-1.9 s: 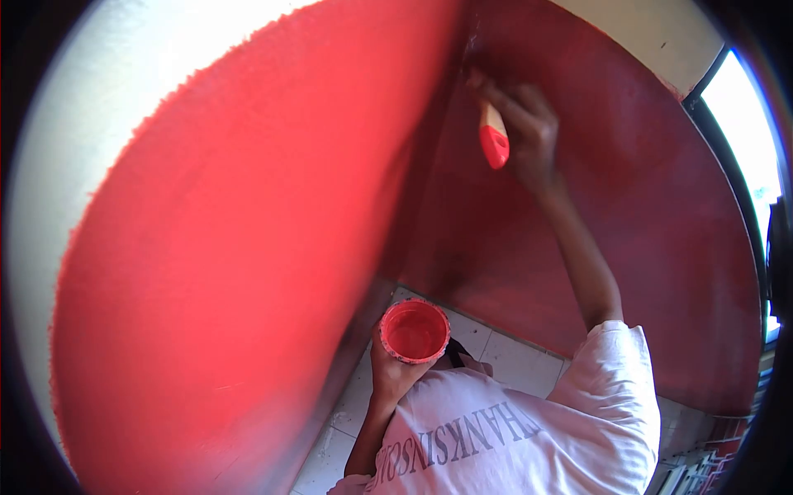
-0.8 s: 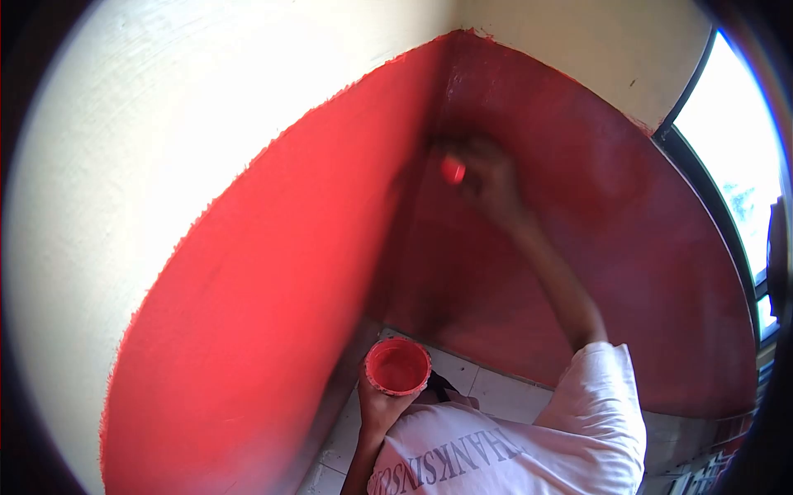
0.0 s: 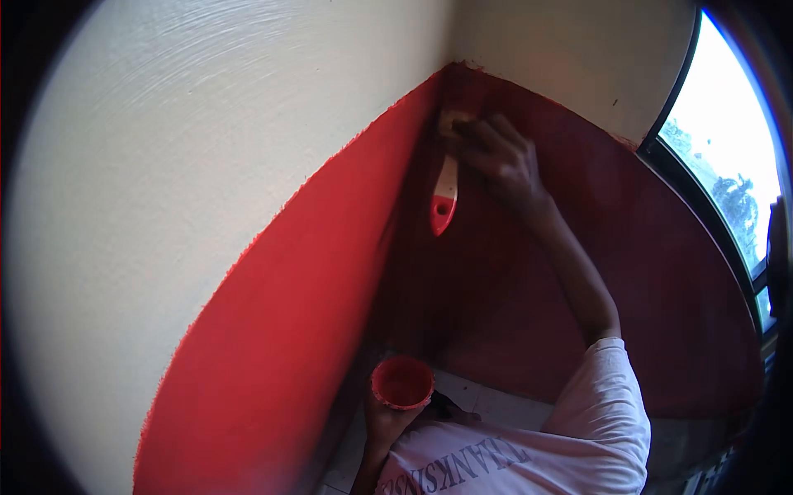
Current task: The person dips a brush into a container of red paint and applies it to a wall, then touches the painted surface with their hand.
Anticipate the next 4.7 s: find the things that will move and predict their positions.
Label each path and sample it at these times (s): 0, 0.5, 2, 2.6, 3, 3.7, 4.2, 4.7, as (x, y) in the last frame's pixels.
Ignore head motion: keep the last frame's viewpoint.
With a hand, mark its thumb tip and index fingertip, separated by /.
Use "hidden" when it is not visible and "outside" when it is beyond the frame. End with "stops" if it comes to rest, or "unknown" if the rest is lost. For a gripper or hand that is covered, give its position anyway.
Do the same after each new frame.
wooden paintbrush with red tip: (447, 168) (456, 180) (424, 283) (431, 246) (475, 184) (500, 167) (447, 279) (466, 352)
right hand: (467, 149)/(443, 141) (473, 160)/(448, 150) (437, 279)/(419, 272) (443, 245)/(424, 236) (465, 187)/(457, 167) (486, 173)/(478, 155) (459, 278)/(441, 268) (456, 350)/(457, 348)

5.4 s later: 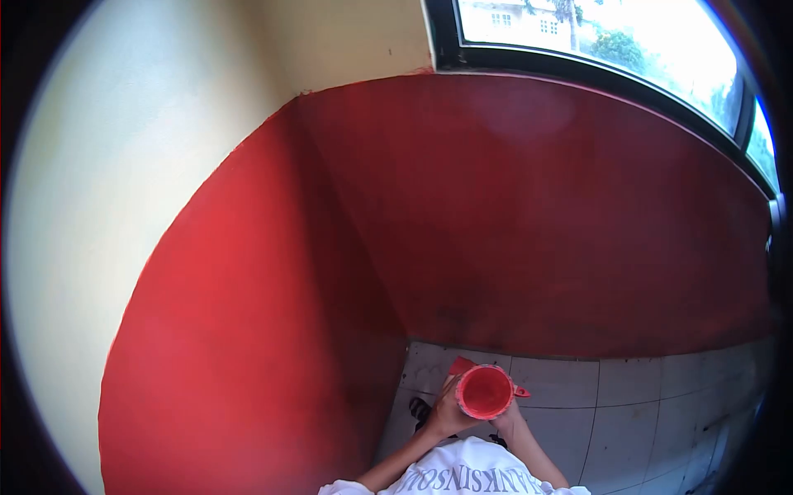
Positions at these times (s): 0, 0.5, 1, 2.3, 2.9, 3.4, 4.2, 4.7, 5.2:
wooden paintbrush with red tip: (466, 368) (545, 425) (569, 429) (644, 403) (704, 442) (696, 467) (717, 429) hidden hidden
small container of red paint: (484, 392) (561, 468) (568, 459) (648, 416) (692, 472) hidden (721, 444) hidden hidden
left hand: (489, 416)/(480, 374) (552, 492)/(567, 449) (563, 484)/(580, 447) (641, 440)/(658, 408) (676, 485)/(706, 448) unknown
right hand: (498, 373)/(486, 371) (545, 456)/(550, 434) (577, 436)/(569, 430) (647, 404)/(642, 397) (692, 468)/(699, 456) unknown

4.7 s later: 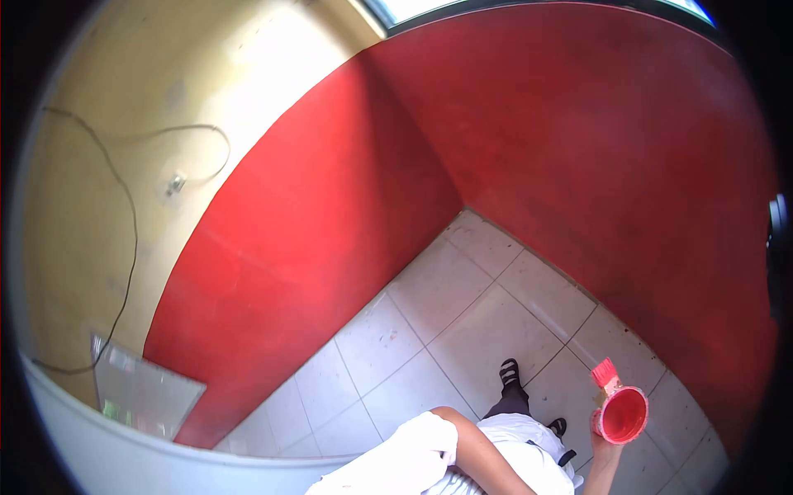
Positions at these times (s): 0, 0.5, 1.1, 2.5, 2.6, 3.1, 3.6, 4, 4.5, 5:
wooden paintbrush with red tip: hidden hidden (594, 362) (461, 218) (460, 208) (420, 207) (377, 201) (364, 191) (354, 183) hidden
small container of red paint: hidden hidden (614, 391) (485, 216) (483, 206) (440, 196) (391, 192) (376, 182) (365, 175) hidden

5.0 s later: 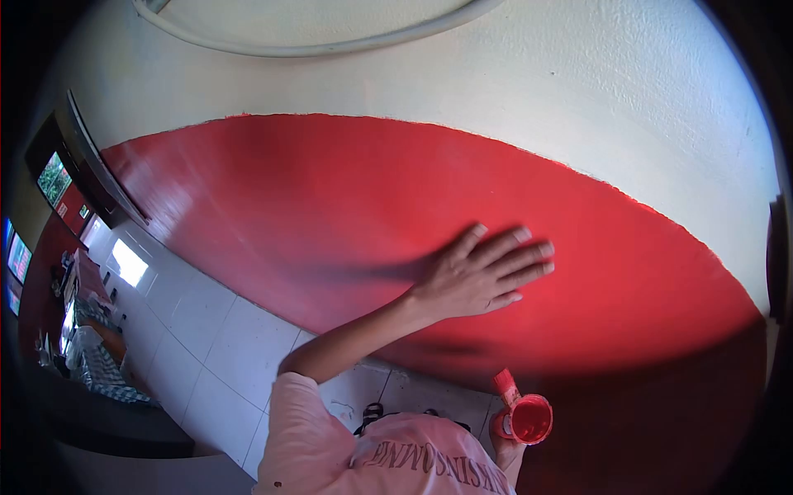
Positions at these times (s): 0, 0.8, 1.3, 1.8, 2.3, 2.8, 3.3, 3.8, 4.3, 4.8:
wooden paintbrush with red tip: hidden hidden hidden hidden (509, 386) (505, 370) (502, 374) (506, 375) (512, 374) (501, 376)
small container of red paint: hidden hidden hidden hidden (529, 412) (529, 418) (518, 427) (507, 429) (506, 431) (525, 427)
left hand: (512, 271)/(514, 209) (486, 218)/(450, 134) (436, 246)/(391, 201) (439, 271)/(405, 230) (468, 294)/(474, 267) (458, 296)/(468, 269) (445, 289)/(473, 273) (504, 232)/(533, 202) (477, 236)/(508, 228) (364, 380)/(352, 382)

